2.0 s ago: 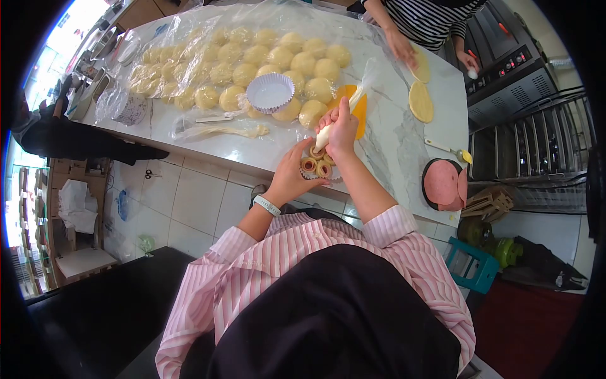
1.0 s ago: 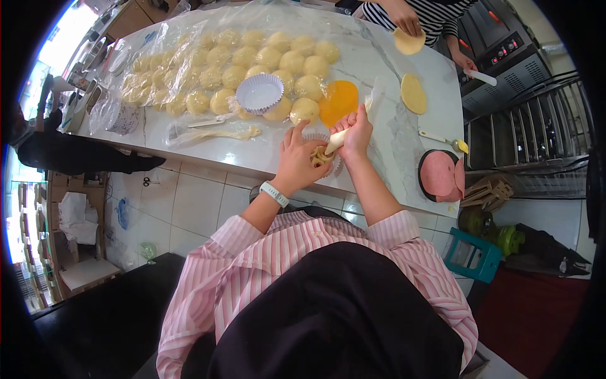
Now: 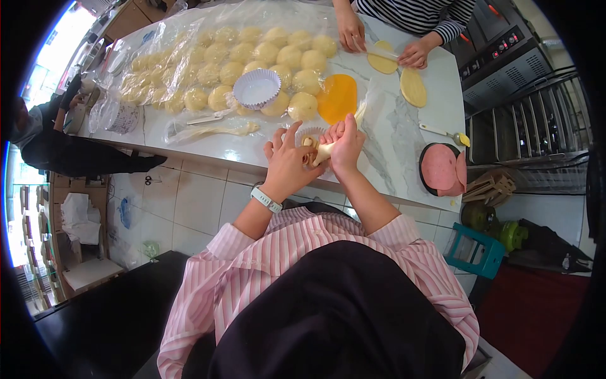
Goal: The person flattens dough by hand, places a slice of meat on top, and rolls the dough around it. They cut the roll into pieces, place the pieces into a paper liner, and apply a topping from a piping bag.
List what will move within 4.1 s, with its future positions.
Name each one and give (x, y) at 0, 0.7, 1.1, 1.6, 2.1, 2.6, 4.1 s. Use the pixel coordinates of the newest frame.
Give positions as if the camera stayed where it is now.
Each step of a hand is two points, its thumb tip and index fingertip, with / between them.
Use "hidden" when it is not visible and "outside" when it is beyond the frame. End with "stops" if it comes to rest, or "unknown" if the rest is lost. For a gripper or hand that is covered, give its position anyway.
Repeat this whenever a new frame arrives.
piping bag of cream-colored topping: (329, 148) (318, 138) (312, 140) (339, 106) (221, 154) (239, 121) (239, 121)
paper liner with roll pieces: (312, 148) (311, 157) (308, 157) (311, 151) (303, 150) (313, 151) (154, 129)
left hand: (320, 170)/(313, 155) (300, 166)/(293, 150) (300, 167)/(297, 156) (303, 171)/(284, 129) (231, 144)/(227, 139) (267, 144)/(268, 142) (135, 135)/(137, 139)
right hand: (351, 113)/(344, 138) (341, 101)/(332, 129) (330, 99)/(325, 126) (325, 107)/(319, 121) (312, 115)/(313, 90) (337, 148)/(337, 150) (152, 115)/(158, 117)

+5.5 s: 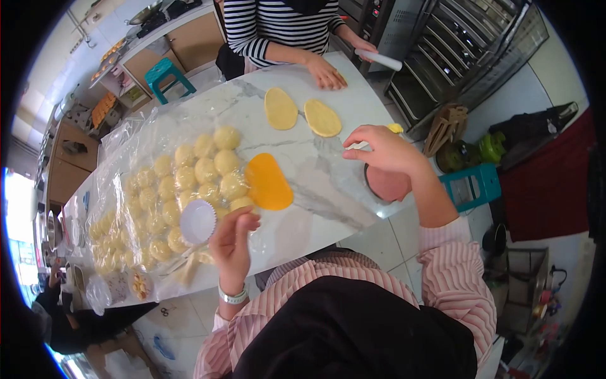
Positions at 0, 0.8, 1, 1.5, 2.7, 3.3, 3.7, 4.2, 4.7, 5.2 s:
flattened oval dough: (280, 108) (278, 119) (277, 118) (278, 116) (315, 203) (314, 196) (314, 196) (314, 200) (319, 210) (324, 221)
left hand: (248, 218)/(249, 209) (282, 223)/(279, 219) (259, 230)/(257, 226) (266, 176)/(260, 171) (311, 197)/(306, 175) (316, 228)/(312, 203) (312, 253)/(316, 230) (314, 253)/(315, 229) (316, 264)/(316, 241) (320, 259)/(322, 244)
right hand: (344, 157)/(348, 148) (266, 98)/(264, 89) (267, 99)/(268, 92) (279, 106)/(277, 102) (317, 194)/(316, 172) (327, 220)/(325, 197) (323, 247)/(320, 225) (324, 248)/(321, 230) (327, 256)/(322, 240) (411, 173)/(420, 164)

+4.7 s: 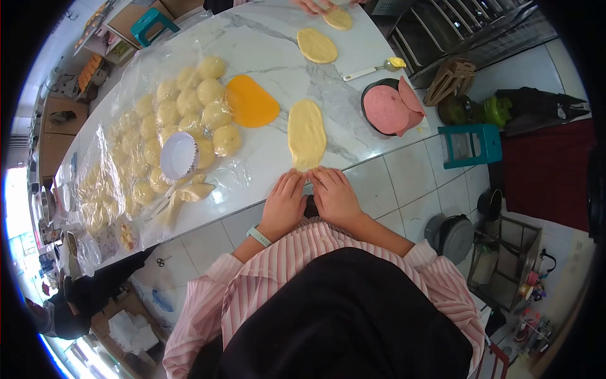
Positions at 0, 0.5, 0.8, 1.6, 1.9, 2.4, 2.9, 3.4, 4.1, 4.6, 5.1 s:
flattened oval dough: (307, 135) (311, 145) (311, 145) (311, 145) (311, 145) (307, 148) (306, 148) (307, 148) (306, 146) (308, 162) (302, 141)
round pink meat slice: (409, 96) (409, 96) (420, 100) (304, 122) (307, 119) (306, 123) (307, 127) (307, 131) hidden hidden hidden
left hand: (305, 199)/(304, 173) (308, 194)/(310, 177) (304, 173)/(305, 160) (294, 110)/(291, 105) (293, 107)/(295, 103) (301, 106)/(297, 98) (298, 112)/(301, 105) (299, 118)/(301, 105) (298, 136)/(298, 119) (298, 163)/(293, 134) (293, 156)/(289, 137)
right hand: (316, 190)/(311, 173) (413, 106)/(424, 98) (430, 101)/(434, 95) (317, 108)/(319, 105) (320, 105)/(317, 101) (308, 109)/(312, 104) (313, 114)/(313, 109) (313, 118)/(314, 109) (318, 136)/(314, 122) (317, 168)/(314, 146) (312, 149)/(307, 127)

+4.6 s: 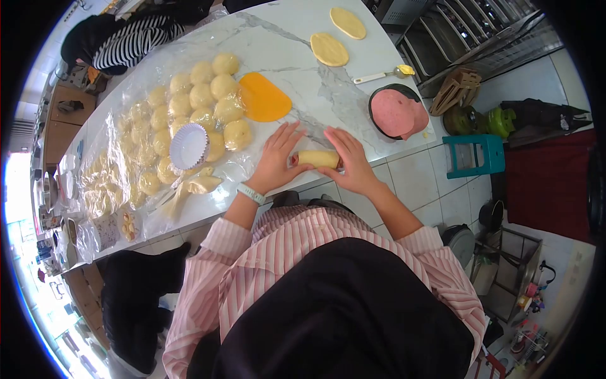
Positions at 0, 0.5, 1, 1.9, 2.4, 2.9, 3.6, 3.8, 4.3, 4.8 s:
flattened oval dough: (317, 159) (312, 138) (312, 135) (312, 135) (306, 140) (309, 139) (303, 142) (297, 145) (318, 134) (310, 143)
orange dough scraper: (264, 97) (264, 97) (276, 96) (306, 75) (295, 110) (336, 109) (311, 116) (291, 108) (321, 104) (323, 131)
left hand: (307, 160)/(304, 131) (302, 153)/(300, 134) (289, 120)/(281, 98) (304, 139)/(286, 108) (310, 148)/(306, 131) (312, 149)/(304, 124) (312, 147)/(304, 132) (309, 149)/(300, 133) (324, 141)/(317, 129) (322, 148)/(315, 130)
right hand: (325, 166)/(324, 144) (322, 147)/(318, 126) (297, 97)/(305, 86) (305, 87)/(313, 65) (303, 121)/(300, 105) (333, 126)/(345, 104) (317, 124)/(315, 103) (303, 130)/(301, 107) (328, 114)/(327, 90) (328, 146)/(335, 125)

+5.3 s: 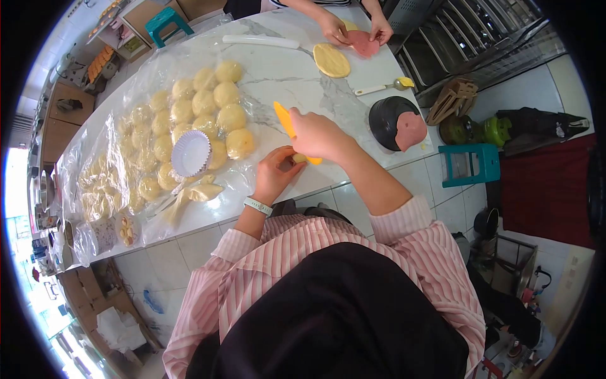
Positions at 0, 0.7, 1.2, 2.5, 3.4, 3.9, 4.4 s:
flattened oval dough: (299, 157) (311, 152) stops
flattened oval dough: (331, 61) (331, 61) (331, 61) (339, 55) (317, 77) (310, 65) (315, 71)
orange dough scraper: (289, 126) (326, 91) (272, 109) stops
left hand: (302, 164)/(296, 149) (296, 167)/(289, 154) (302, 173)/(289, 149) (321, 50)/(317, 47) (305, 78)/(299, 63) (319, 88)/(311, 67) (328, 124)/(320, 100)
right hand: (297, 138)/(296, 118) (328, 102)/(341, 82) (313, 85)/(324, 68) (327, 49)/(321, 49) (312, 73)/(302, 58) (324, 79)/(314, 67) (341, 121)/(330, 98)

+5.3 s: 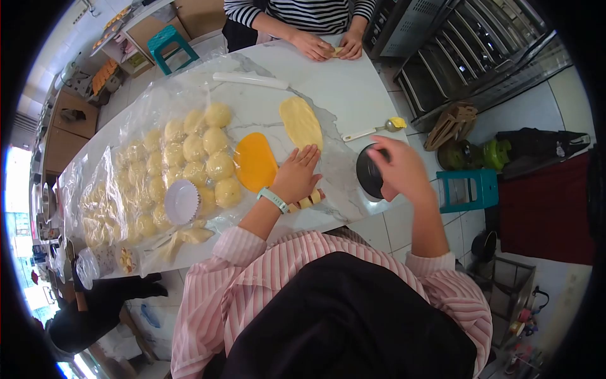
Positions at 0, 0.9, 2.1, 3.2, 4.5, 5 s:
flattened oval dough: (300, 124) (302, 119) (305, 137) (307, 131) (318, 150) (302, 124)
round pink meat slice: (389, 191) (379, 144) (299, 119) (304, 127) hidden hidden
left hand: (318, 175)/(317, 152) (342, 148)/(333, 119) (286, 106)/(283, 101) (291, 129)/(295, 122) (312, 164)/(310, 143) (299, 141)/(289, 123)
right hand: (371, 162)/(371, 143) (385, 150)/(384, 142) (298, 103)/(297, 97) (319, 123)/(309, 116) (328, 158)/(319, 139) (314, 133)/(301, 117)

